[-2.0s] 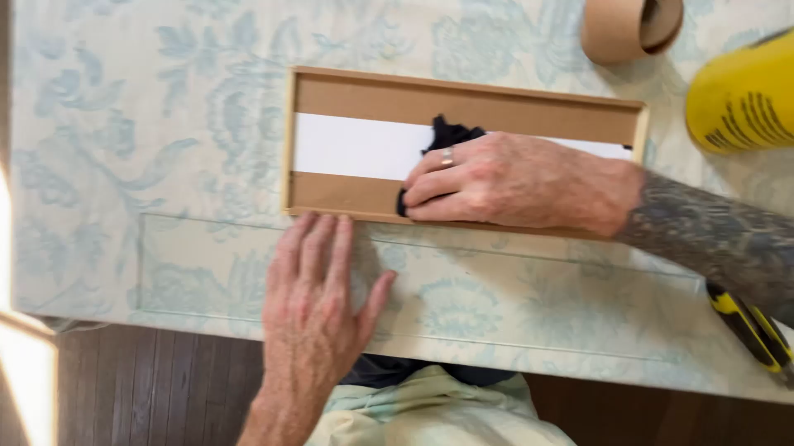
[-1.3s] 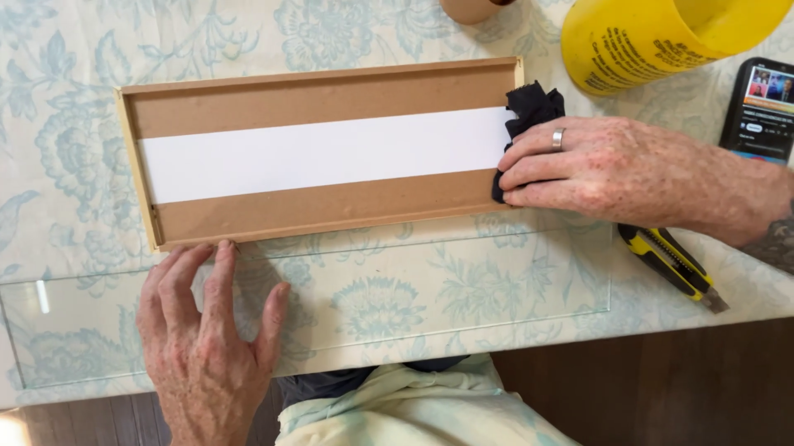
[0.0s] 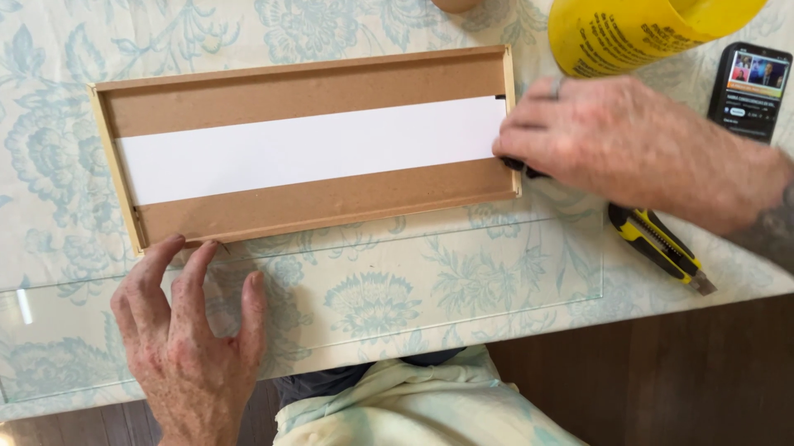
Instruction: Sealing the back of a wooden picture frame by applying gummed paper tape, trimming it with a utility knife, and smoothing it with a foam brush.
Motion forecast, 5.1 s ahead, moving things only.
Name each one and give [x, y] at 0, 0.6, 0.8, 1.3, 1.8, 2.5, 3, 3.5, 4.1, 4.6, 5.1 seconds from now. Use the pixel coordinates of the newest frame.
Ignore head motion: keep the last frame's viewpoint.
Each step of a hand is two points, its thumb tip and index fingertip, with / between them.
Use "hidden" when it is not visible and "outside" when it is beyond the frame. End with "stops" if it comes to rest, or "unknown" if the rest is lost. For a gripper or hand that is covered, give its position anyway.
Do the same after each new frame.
black cloth: [524, 166] [520, 193] [513, 195] [515, 198] [526, 214] [340, 236] outside outside outside outside [343, 140]
left hand: [248, 269]/[212, 246] [247, 271]/[209, 244] [246, 270]/[207, 244] [250, 274]/[206, 246] [243, 271]/[193, 239] [119, 269]/[132, 234] [83, 273]/[98, 244] [103, 283]/[105, 239] [102, 282]/[100, 241] [114, 285]/[107, 244] [137, 281]/[124, 237]
right hand: [537, 167]/[499, 141] [538, 195]/[492, 166] [522, 172]/[502, 169] [519, 178]/[497, 173] [521, 211]/[504, 182] [424, 211]/[412, 206] [141, 241]/[130, 255] [209, 251]/[181, 234] [262, 187]/[217, 181] [107, 263]/[123, 267] [425, 188]/[414, 210]

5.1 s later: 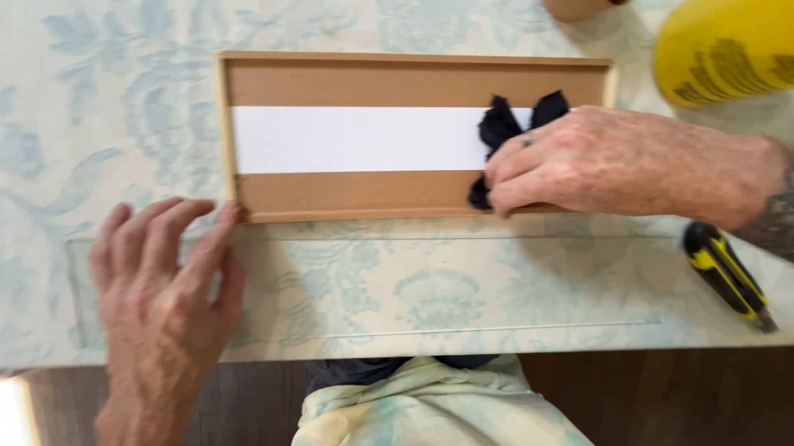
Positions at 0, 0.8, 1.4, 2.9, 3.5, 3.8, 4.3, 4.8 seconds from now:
black cloth: [509, 130] [586, 103] [727, 134] [729, 152] stops
wooden picture frame: [417, 138] [417, 138] [417, 138] [417, 138] [402, 35] [426, 2] [440, 5] [449, 19]
left hand: [231, 245]/[231, 201] [219, 243]/[239, 207] [243, 242]/[219, 201] [468, 275]/[440, 213] [433, 124]/[413, 110] [352, 35]/[364, 41] [364, 74]/[353, 23] [394, 61]/outside
right hand: [520, 189]/[507, 208] [616, 194]/[585, 181] [691, 202]/[684, 171] outside [467, 24]/outside [492, 82]/[518, 3] [493, 142]/[525, 55] [507, 180]/[547, 87]

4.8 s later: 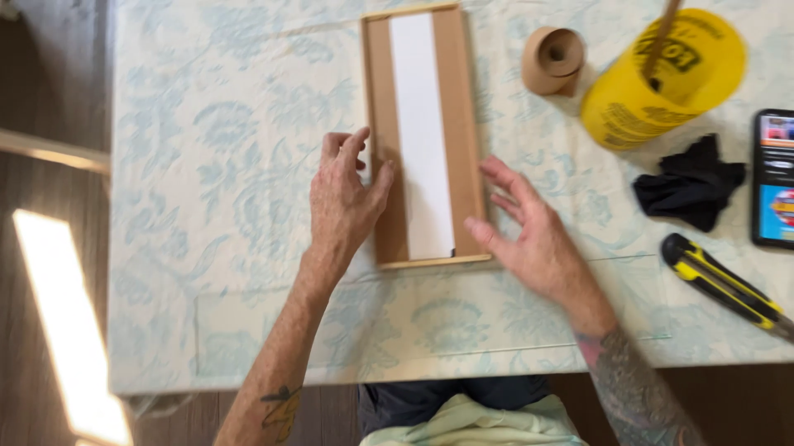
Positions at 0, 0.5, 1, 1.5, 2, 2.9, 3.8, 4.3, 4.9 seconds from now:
roll of brown paper tape: [553, 61] [562, 63] [557, 52] [513, 232] [500, 265] [475, 248] [455, 242] [457, 252] [457, 251]
left hand: [389, 167]/[367, 133] [575, 89]/[567, 6] [579, 66]/[538, 7] [518, 268]/[501, 178] [404, 237]/[418, 220] [374, 249]/[407, 227] [369, 263]/[367, 231] [371, 261]/[370, 250] [373, 265]/[364, 249]
right hand: [467, 228]/[484, 167] [567, 301]/[558, 276] [580, 305]/[572, 259] [486, 278]/[532, 196] [496, 298]/[506, 225] [460, 281]/[471, 194] [451, 275]/[453, 198] [455, 278]/[451, 217] [462, 275]/[460, 216]

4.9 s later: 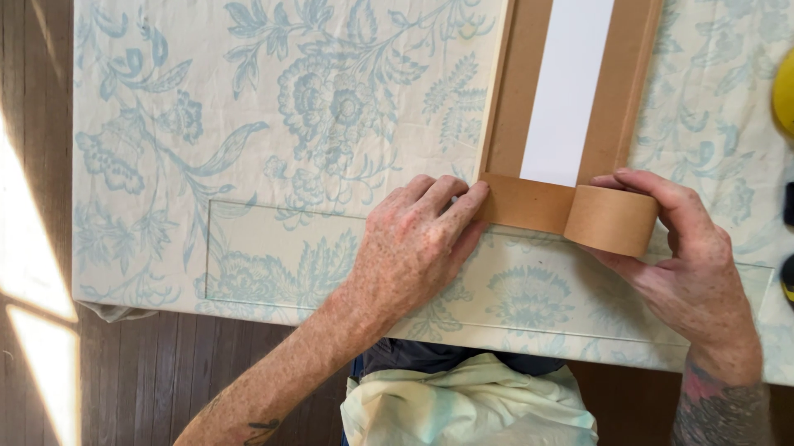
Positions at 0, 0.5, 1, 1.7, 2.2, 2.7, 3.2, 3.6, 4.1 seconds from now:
roll of brown paper tape: [610, 221] [611, 219] [613, 218] [612, 219] [615, 220] [617, 219] [621, 222] [661, 225] [661, 221]
left hand: [481, 212]/[481, 188] [483, 207]/[479, 187] [479, 214]/[478, 197] [482, 207]/[480, 193] [473, 207]/[477, 191] [457, 213]/[479, 200] [471, 207]/[480, 199] [487, 208]/[482, 201] [489, 207]/[487, 199]
right hand: [589, 248]/[619, 174] [589, 247]/[625, 170] [591, 248]/[625, 167] [592, 248]/[624, 167] [592, 250]/[624, 169] [594, 250]/[628, 169] [603, 254]/[626, 182] [635, 260]/[662, 189] [633, 254]/[657, 185]

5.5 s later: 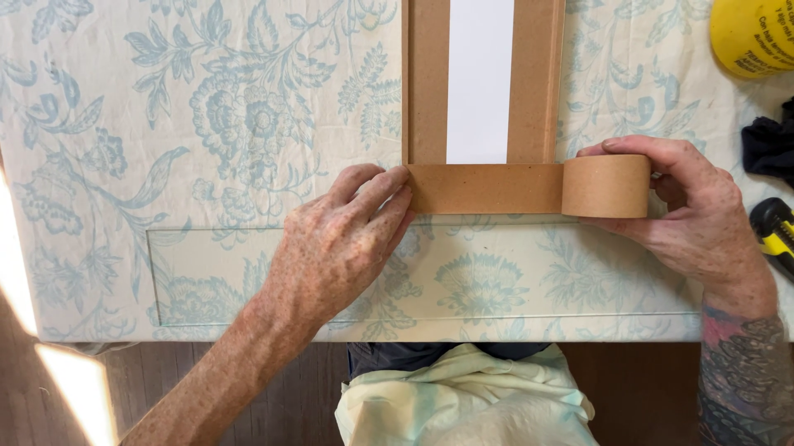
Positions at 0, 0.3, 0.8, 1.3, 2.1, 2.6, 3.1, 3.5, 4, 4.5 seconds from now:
roll of brown paper tape: [605, 186] [605, 187] [608, 185] [609, 184] [599, 186] [582, 186] [575, 182] [599, 187] [628, 189] [694, 186]
left hand: [402, 200]/[404, 186] [404, 200]/[399, 194] [401, 201]/[402, 192] [402, 202]/[401, 194] [399, 203]/[399, 191] [398, 201]/[397, 188] [400, 195]/[398, 184] [408, 216]/[400, 200] [503, 185]/[544, 160] [563, 201]/[558, 200]
right hand: [589, 221]/[609, 147] [587, 221]/[608, 147] [589, 219]/[609, 149] [589, 218]/[608, 150] [584, 217]/[601, 153] [580, 217]/[589, 144] [579, 217]/[585, 139] [581, 219]/[595, 143] [600, 226]/[632, 143] [738, 205]/[721, 157]

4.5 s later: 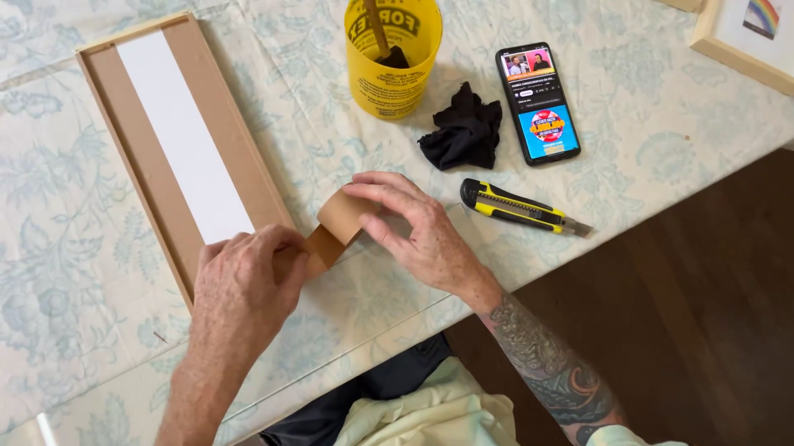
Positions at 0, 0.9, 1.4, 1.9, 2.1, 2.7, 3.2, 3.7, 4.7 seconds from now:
roll of brown paper tape: [347, 213] [325, 206] stops
left hand: [299, 257]/[301, 257] [363, 316]/[348, 305] [350, 256]/[333, 227] [341, 237]/[331, 227] [340, 231]/[321, 213] [337, 222]/[334, 208] [338, 224]/[338, 224] [332, 229]/[331, 233] [329, 232]/[325, 238]
right hand: [364, 215]/[344, 191] [378, 293]/[368, 261] [365, 242]/[363, 221] [365, 224]/[363, 213] [365, 210]/[365, 203] [374, 208]/[366, 199] [367, 213]/[366, 208] [369, 218]/[364, 213] [366, 225]/[363, 222]

